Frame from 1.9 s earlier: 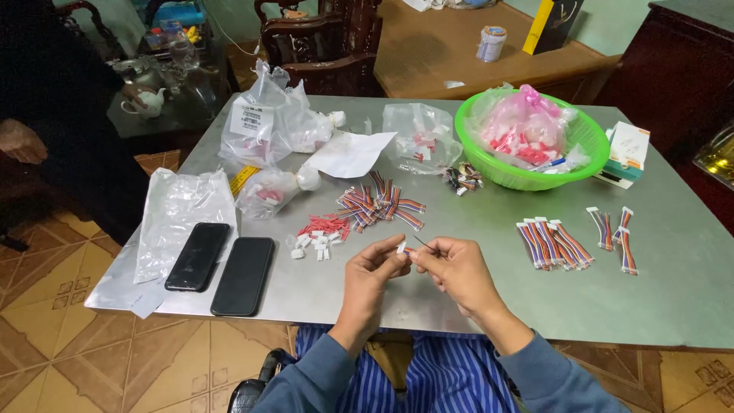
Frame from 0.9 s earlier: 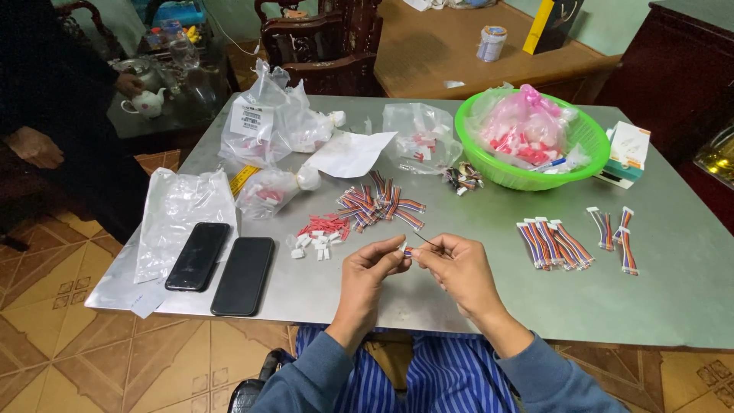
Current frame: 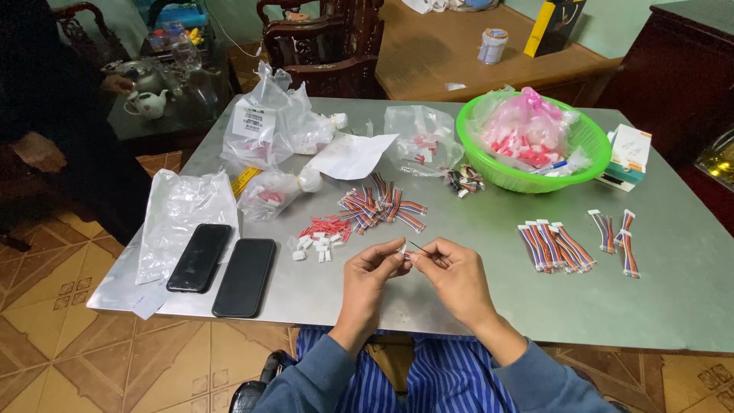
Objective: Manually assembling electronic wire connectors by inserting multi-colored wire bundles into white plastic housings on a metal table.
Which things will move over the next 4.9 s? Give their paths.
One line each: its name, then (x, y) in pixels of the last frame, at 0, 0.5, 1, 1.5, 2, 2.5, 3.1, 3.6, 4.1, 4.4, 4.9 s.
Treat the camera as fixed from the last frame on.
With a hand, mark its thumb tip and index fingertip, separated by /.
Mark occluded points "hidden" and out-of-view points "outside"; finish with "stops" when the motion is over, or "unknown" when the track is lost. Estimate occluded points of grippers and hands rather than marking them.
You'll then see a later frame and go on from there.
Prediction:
right hand: (413, 259)/(411, 262) (415, 258)/(415, 259) (413, 260)/(413, 264) (413, 265)/(411, 268) (413, 262)/(410, 270) (410, 255)/(415, 246) (413, 256)/(413, 259) (417, 258)/(417, 264) stops

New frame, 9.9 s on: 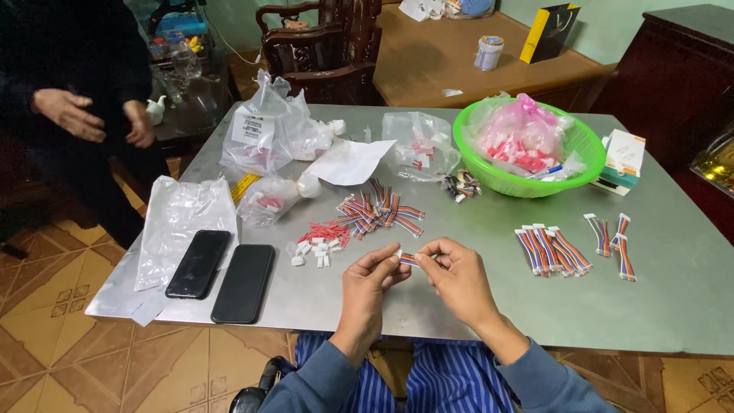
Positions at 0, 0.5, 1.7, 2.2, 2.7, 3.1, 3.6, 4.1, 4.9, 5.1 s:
multi-colored wire bundle with white connector: (409, 259) (411, 260) (411, 260) (409, 261) (410, 259) (409, 259) (411, 265) (436, 271) (477, 232) (497, 226)
multi-colored wire bundle: hidden hidden hidden hidden hidden hidden hidden hidden (321, 213) (326, 227)
left hand: (398, 258)/(399, 245) (399, 259)/(401, 246) (400, 260)/(404, 247) (397, 258)/(402, 247) (399, 257)/(402, 244) (401, 254)/(410, 259) (401, 257)/(410, 268) (381, 231)/(377, 207) (316, 226)/(315, 216) (337, 241)/(319, 226)
right hand: (417, 256)/(419, 265) (417, 256)/(417, 265) (416, 256)/(416, 267) (415, 259)/(413, 268) (418, 263)/(416, 269) (412, 260)/(415, 273) (413, 267)/(416, 279) (431, 265)/(427, 268) (474, 223)/(471, 224) (493, 218)/(495, 217)

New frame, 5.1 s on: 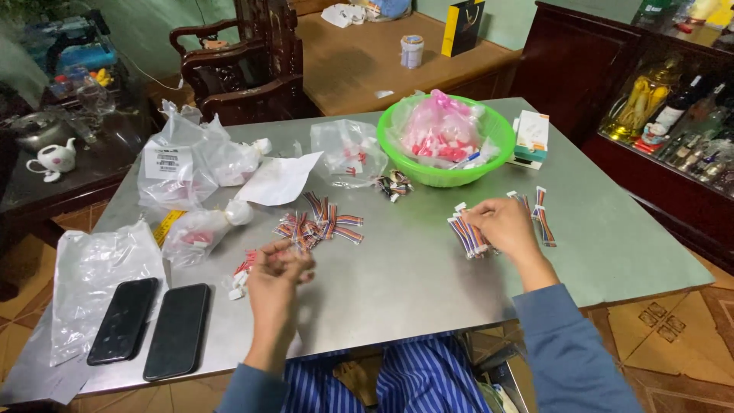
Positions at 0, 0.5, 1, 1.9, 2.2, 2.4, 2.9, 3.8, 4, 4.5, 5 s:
multi-colored wire bundle with white connector: (470, 226) (491, 235) hidden hidden hidden hidden hidden hidden hidden hidden hidden
multi-colored wire bundle: (299, 243) (355, 262) (382, 261) (375, 259) (383, 261) (386, 260) (388, 261) (373, 260) (375, 263) (375, 262) (380, 266)
left hand: (311, 256)/(292, 243) (355, 277)/(344, 260) (375, 276)/(370, 257) (367, 269)/(355, 251) (375, 277)/(367, 252) (375, 276)/(366, 248) (379, 277)/(368, 249) (373, 276)/(359, 254) stops
right hand: (466, 219)/(468, 217) (491, 223)/(491, 227) (410, 248)/(413, 258) (373, 265)/(382, 275) (375, 276)/(379, 278) (376, 273)/(382, 278) (378, 269)/(382, 273) (379, 275)/(379, 277) (379, 277)/(379, 280) stops

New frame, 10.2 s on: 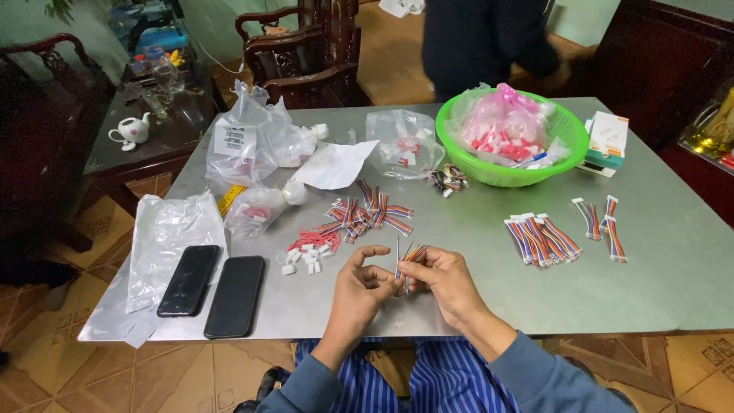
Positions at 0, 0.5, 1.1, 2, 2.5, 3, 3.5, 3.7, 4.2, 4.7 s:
multi-colored wire bundle: (405, 266) (399, 261) (397, 259) (398, 261) (409, 276) (405, 285) (406, 282) (406, 283) (410, 272) (412, 262)
left hand: (402, 281)/(388, 253) (397, 275)/(382, 251) (392, 275)/(378, 250) (395, 274)/(380, 250) (396, 270)/(391, 256) (393, 264)/(390, 265) (385, 264)/(387, 267) (386, 262)/(388, 266) (389, 268)/(391, 272) (327, 259)/(320, 252)
right hand: (398, 266)/(402, 268) (401, 261)/(400, 261) (401, 261)/(404, 263) (396, 267)/(395, 264) (397, 266)/(400, 272) (392, 280)/(393, 279) (394, 274)/(395, 273) (392, 279)/(393, 275) (394, 278)/(398, 278) (400, 268)/(405, 269)

